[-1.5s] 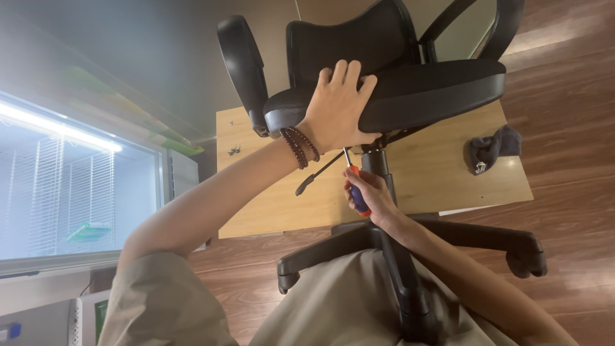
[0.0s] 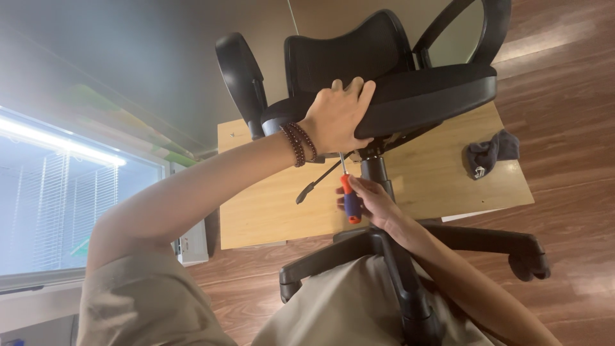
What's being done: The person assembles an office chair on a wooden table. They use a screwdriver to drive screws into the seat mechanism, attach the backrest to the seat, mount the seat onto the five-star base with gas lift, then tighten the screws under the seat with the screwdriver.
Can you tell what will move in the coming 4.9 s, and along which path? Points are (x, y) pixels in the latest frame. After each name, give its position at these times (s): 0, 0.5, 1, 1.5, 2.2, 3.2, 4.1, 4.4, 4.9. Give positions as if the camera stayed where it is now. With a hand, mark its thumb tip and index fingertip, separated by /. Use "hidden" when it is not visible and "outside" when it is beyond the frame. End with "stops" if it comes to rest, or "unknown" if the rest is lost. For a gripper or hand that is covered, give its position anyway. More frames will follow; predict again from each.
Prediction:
right hand: (353, 177)/(343, 182) (352, 177)/(347, 184) (345, 180)/(347, 186) (345, 177)/(345, 186) (356, 169)/(344, 182) (349, 170)/(344, 183) (337, 172)/(336, 183) (346, 171)/(342, 182) (340, 165)/(346, 180)

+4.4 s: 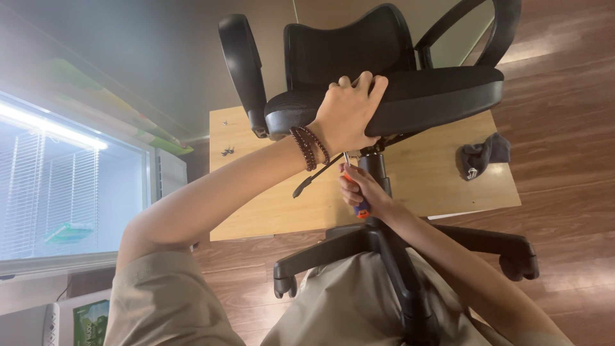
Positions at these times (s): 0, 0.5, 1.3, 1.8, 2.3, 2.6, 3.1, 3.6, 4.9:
orange and blue screwdriver: (355, 190) (353, 192) (357, 190) (359, 192) (364, 192) (364, 191) (384, 178) (321, 185) (322, 180)
small dark screw: (230, 151) (230, 151) (230, 151) (230, 151) (230, 151) (230, 151) (230, 151) (230, 151) (252, 161)
left hand: (373, 139)/(375, 81) (371, 139)/(376, 82) (372, 140)/(375, 84) (379, 142)/(376, 82) (388, 149)/(375, 88) (352, 111)/(339, 93) (261, 164)/(246, 159) (255, 165)/(248, 159) (258, 163)/(256, 162)
right hand: (348, 165)/(343, 176) (341, 159)/(347, 174) (338, 163)/(353, 177) (339, 162)/(350, 177) (345, 165)/(349, 177) (350, 166)/(351, 180) (359, 182)/(362, 186) (308, 193)/(309, 190) (307, 185)/(311, 188)

